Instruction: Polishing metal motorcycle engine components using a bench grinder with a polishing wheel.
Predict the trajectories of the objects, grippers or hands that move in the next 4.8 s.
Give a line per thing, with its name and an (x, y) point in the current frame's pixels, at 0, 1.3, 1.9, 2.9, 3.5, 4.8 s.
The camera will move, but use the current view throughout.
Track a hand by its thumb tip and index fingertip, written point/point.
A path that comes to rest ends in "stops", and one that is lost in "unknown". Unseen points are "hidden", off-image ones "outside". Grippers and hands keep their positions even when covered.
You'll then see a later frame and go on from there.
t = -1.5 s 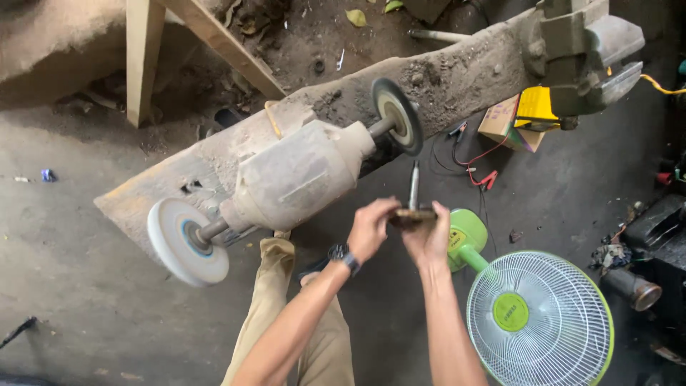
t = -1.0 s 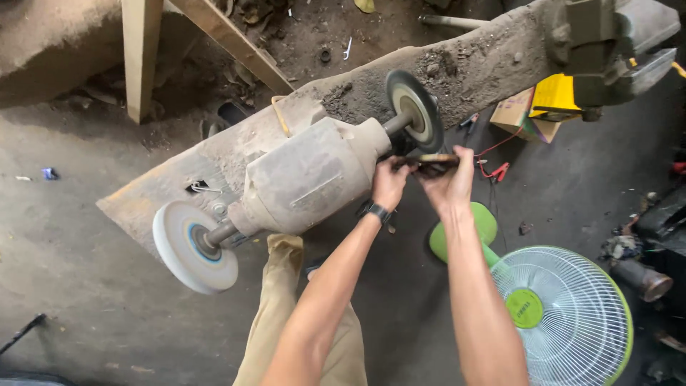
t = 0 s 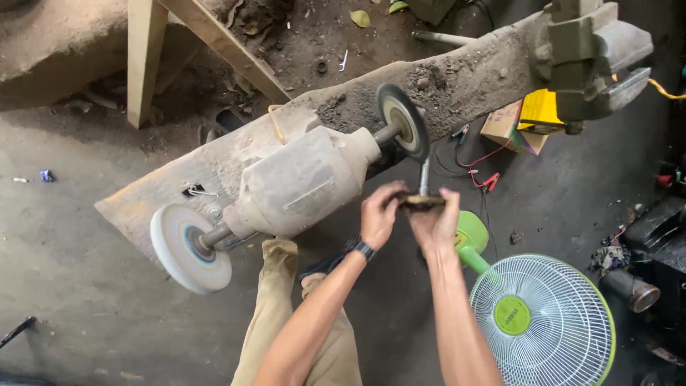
steel crankshaft half (disc with shaft): (422, 199) (415, 223) (412, 224) (429, 271) (437, 168) (438, 161)
left hand: (395, 198)/(400, 188) (397, 228)/(407, 206) (385, 228)/(394, 214) (403, 279)/(406, 274) (407, 186)/(409, 178) (414, 170)/(411, 168)
right hand: (445, 189)/(420, 188) (438, 213)/(412, 213) (436, 217)/(408, 213) (432, 270)/(431, 245) (441, 172)/(448, 179) (446, 166)/(449, 165)

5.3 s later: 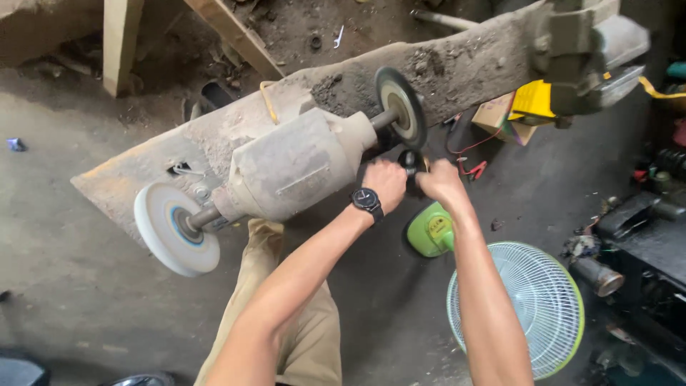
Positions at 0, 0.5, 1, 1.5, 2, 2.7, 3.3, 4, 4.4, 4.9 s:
steel crankshaft half (disc with shaft): (418, 172) (385, 212) (393, 162) (400, 168) (422, 172) (403, 164) (432, 209) (403, 172) (415, 180) (418, 168)
left hand: (398, 178)/(393, 178) (368, 214)/(368, 206) (379, 169)/(375, 161) (390, 172)/(387, 168) (408, 170)/(405, 166) (389, 171)/(388, 171) (397, 206)/(406, 189) (379, 178)/(389, 178) (384, 192)/(393, 191) (392, 167)/(403, 165)
right hand: (421, 178)/(426, 178) (402, 231)/(403, 233) (393, 161)/(402, 169) (409, 163)/(414, 170) (423, 176)/(421, 181) (403, 165)/(412, 172) (426, 222)/(432, 204) (389, 188)/(392, 180) (409, 197)/(409, 191) (400, 180)/(406, 170)

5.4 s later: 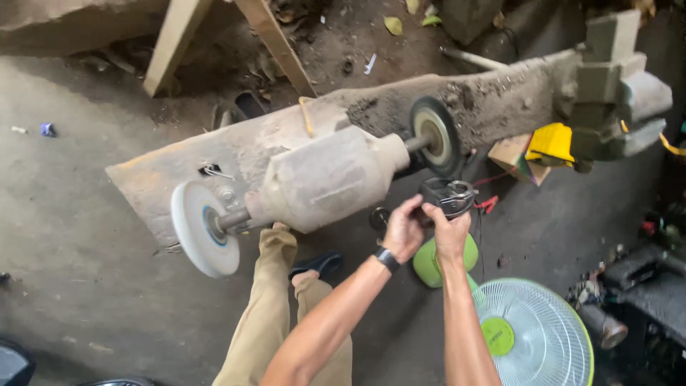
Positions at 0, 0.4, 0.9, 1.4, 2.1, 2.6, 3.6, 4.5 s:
steel crankshaft half (disc with shaft): (447, 198) (428, 211) (427, 198) (414, 182) (445, 202) (427, 178) (428, 187) (415, 203)
left hand: (415, 195)/(424, 195) (419, 214)/(423, 211) (421, 193)/(421, 193) (424, 202)/(421, 190) (429, 212)/(433, 206) (407, 171)/(420, 172) (399, 179)/(413, 179) (401, 207)/(408, 202)
right hand: (430, 208)/(443, 198) (457, 216)/(442, 203) (457, 200)/(431, 185) (428, 186)/(426, 178) (463, 210)/(452, 194) (459, 173)/(430, 161) (409, 188)/(427, 180) (414, 213)/(416, 200)

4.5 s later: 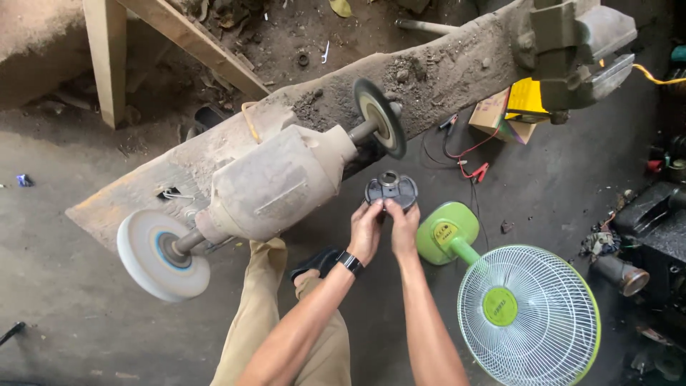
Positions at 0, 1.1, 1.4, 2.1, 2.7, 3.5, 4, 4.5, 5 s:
steel crankshaft half (disc with shaft): (391, 192) (400, 162) (419, 215) (357, 281) (323, 261) outside outside outside outside
steel crankshaft half (disc with shaft): (374, 211) (374, 211) (374, 211) (374, 211) (363, 241) outside outside outside outside
left hand: (378, 198)/(385, 191) (377, 164)/(386, 164) (394, 216)/(400, 211) (354, 276)/(358, 278) (321, 260)/(322, 254) outside outside outside outside
right hand: (391, 202)/(392, 188) (387, 178)/(398, 162) (411, 245)/(422, 216) (377, 267)/(381, 261) (379, 244)/(369, 246) outside outside outside outside

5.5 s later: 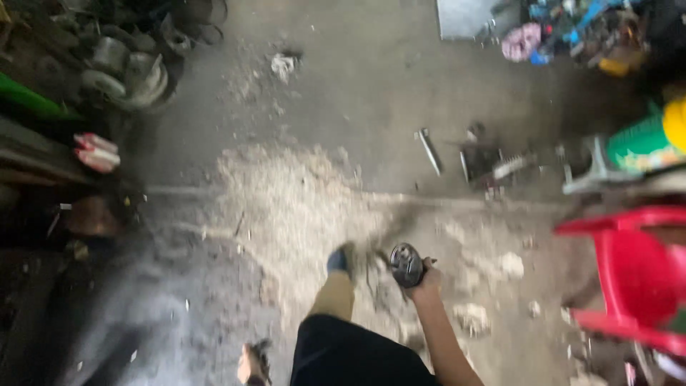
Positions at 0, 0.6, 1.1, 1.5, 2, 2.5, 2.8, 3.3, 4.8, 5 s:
steel crankshaft half (disc with shaft): (259, 356) (349, 31) outside outside outside outside outside outside stops
steel crankshaft half (disc with shaft): (406, 265) (420, 66) outside outside outside outside outside outside stops
left hand: (242, 342)/(261, 344) (344, 47)/(348, 61) outside outside outside outside outside outside outside outside
right hand: (423, 259)/(412, 253) (434, 72)/(431, 67) outside outside outside outside outside outside outside outside

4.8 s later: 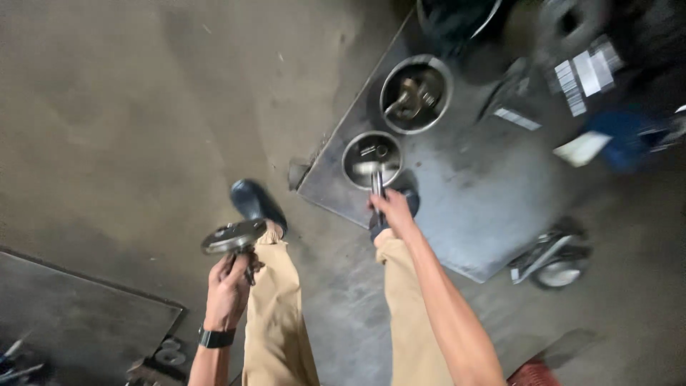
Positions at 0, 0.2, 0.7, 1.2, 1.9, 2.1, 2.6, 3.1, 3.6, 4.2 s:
steel crankshaft half with shiny rim: (234, 238) (155, 336) outside outside hidden hidden hidden hidden hidden hidden
steel crankshaft half with shiny rim: (374, 164) (410, 262) outside hidden hidden hidden hidden hidden hidden hidden
left hand: (243, 256)/(250, 248) (168, 366)/(180, 350) outside outside unknown
right hand: (373, 198)/(372, 203) (405, 301)/(395, 294) outside unknown

